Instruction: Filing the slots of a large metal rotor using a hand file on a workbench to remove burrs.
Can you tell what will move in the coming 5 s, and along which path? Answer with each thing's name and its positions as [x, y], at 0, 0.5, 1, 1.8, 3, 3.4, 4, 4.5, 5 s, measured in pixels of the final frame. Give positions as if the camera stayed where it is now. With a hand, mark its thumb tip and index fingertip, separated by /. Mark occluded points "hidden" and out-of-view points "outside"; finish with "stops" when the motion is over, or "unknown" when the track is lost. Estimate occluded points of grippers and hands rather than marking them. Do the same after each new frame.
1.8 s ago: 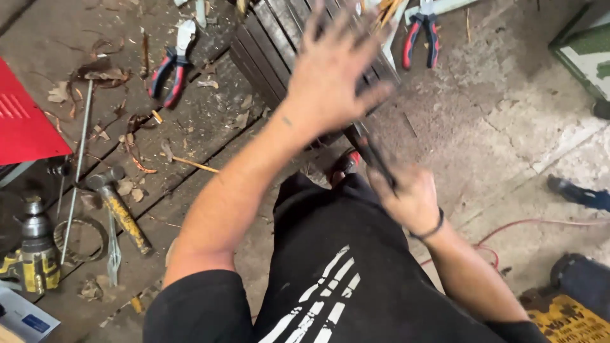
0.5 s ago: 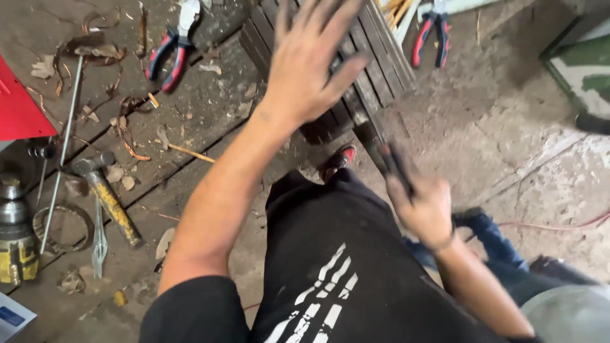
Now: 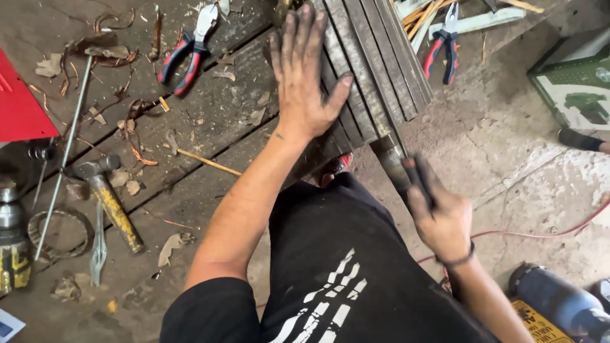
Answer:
metal hand file with black handle: [391, 124] [394, 110] [407, 134] [498, 133] [517, 246] [507, 178] [548, 195] [555, 191] [543, 193]
left hand: [351, 79]/[318, 20] [352, 78]/[325, 17] [353, 79]/[329, 21] [429, 165]/[439, 128] [435, 262]/[419, 255] [397, 299]/[391, 297] [477, 259]/[465, 254] [484, 253]/[476, 251] [484, 266]/[479, 266]
right hand: [412, 190]/[421, 159] [410, 167]/[418, 131] [424, 180]/[429, 146] [507, 205]/[482, 193] [520, 258]/[525, 268] [521, 196]/[519, 196] [557, 199]/[566, 202] [564, 199]/[566, 200] [556, 201]/[558, 199]

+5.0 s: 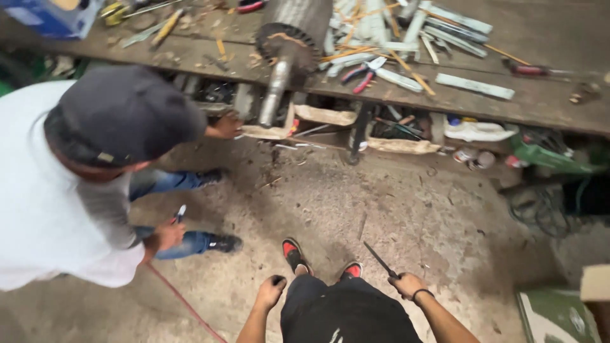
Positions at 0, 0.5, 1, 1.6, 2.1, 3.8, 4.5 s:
metal hand file with black handle: [384, 265] [407, 278] [397, 205] [386, 67] [400, 21] outside outside
left hand: [288, 277]/[287, 282] [299, 233]/[299, 231] [325, 161]/[325, 159] outside outside outside outside
right hand: [389, 278]/[396, 287] [409, 288]/[415, 301] [399, 219]/[403, 228] [387, 82]/[396, 93] [408, 38]/[414, 46] outside outside

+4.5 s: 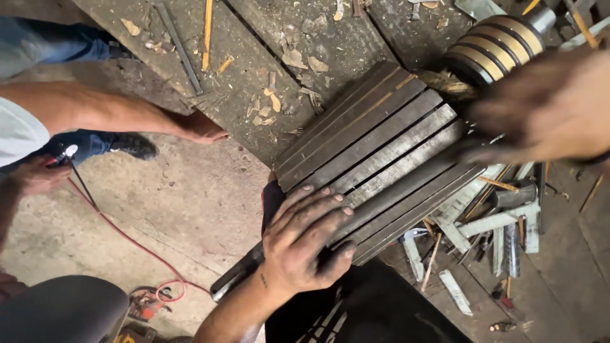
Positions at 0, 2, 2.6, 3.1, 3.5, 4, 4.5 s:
metal hand file with black handle: [419, 178] hidden [306, 294] [294, 270] [290, 236] [307, 242] [316, 240]
left hand: [353, 253]/[345, 213] [312, 269]/[335, 245] [292, 276]/[320, 249] [302, 216]/[336, 214] [356, 174]/[471, 107] [368, 184]/[476, 117] [372, 183]/[473, 110]

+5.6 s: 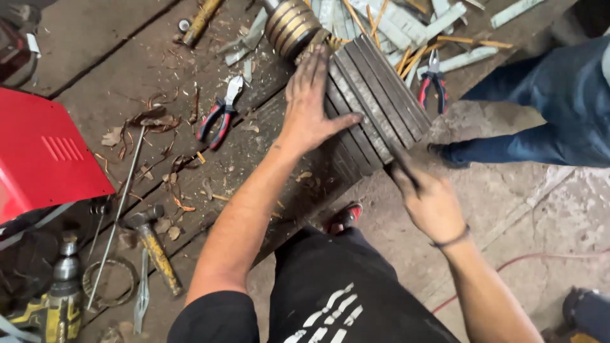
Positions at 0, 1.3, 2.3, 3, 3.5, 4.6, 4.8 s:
metal hand file with black handle: [381, 131] [386, 177] [384, 166] [375, 152] [385, 166] [396, 189] [367, 142]
left hand: [362, 119]/[320, 52] [348, 127]/[302, 68] [341, 120]/[302, 69] [340, 122]/[304, 71] [339, 122]/[304, 68] [318, 109]/[302, 72] [315, 108]/[300, 71]
right hand: [399, 176]/[397, 151] [403, 222]/[404, 198] [402, 214]/[401, 188] [390, 194]/[388, 170] [400, 214]/[399, 190] [411, 231]/[409, 204] [383, 188]/[381, 160]

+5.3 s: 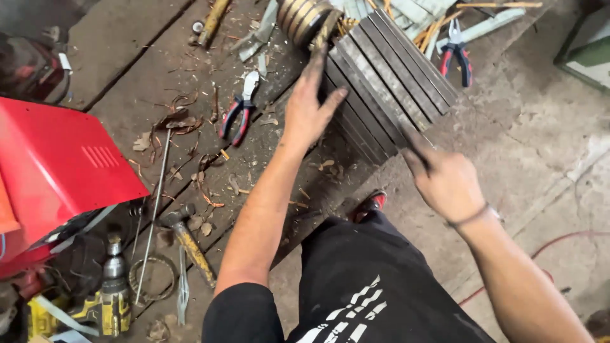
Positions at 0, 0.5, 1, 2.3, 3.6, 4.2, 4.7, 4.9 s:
metal hand file with black handle: [393, 114] [419, 160] [391, 121] [432, 190] [406, 178] [404, 165] [394, 161] [387, 134]
left hand: [346, 93]/[323, 51] [345, 91]/[318, 58] [348, 92]/[320, 55] [341, 97]/[317, 56] [390, 155]/[388, 172] [386, 136]/[381, 147] [380, 129]/[372, 154] [372, 104]/[362, 127]
right hand: [411, 160]/[406, 132] [436, 201]/[432, 170] [409, 168]/[406, 138] [450, 235]/[450, 210] [436, 221]/[433, 220] [428, 202]/[425, 207] [424, 202]/[416, 205] [414, 181]/[411, 191]

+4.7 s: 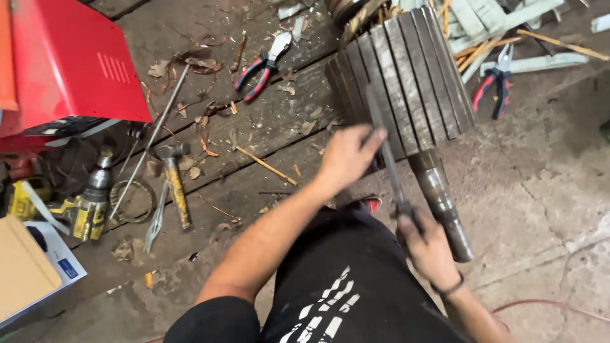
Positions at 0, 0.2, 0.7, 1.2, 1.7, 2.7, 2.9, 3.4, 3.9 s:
metal hand file with black handle: [390, 164] [392, 135] [399, 170] [383, 155] [382, 109] [386, 112] [395, 178] [391, 179] [392, 183]
left hand: [385, 127]/[370, 149] [385, 98]/[369, 119] [395, 138]/[384, 152] [376, 117]/[370, 133] [379, 66]/[360, 92] [380, 74]/[360, 100] [393, 141]/[379, 164] [391, 140]/[377, 162] [391, 146]/[375, 166]
right hand: [403, 212]/[395, 214] [401, 189]/[395, 198] [407, 223]/[404, 240] [397, 208]/[391, 222] [396, 169]/[384, 166] [401, 175]/[393, 190] [408, 232]/[401, 244] [403, 232]/[403, 248] [405, 234]/[404, 248]

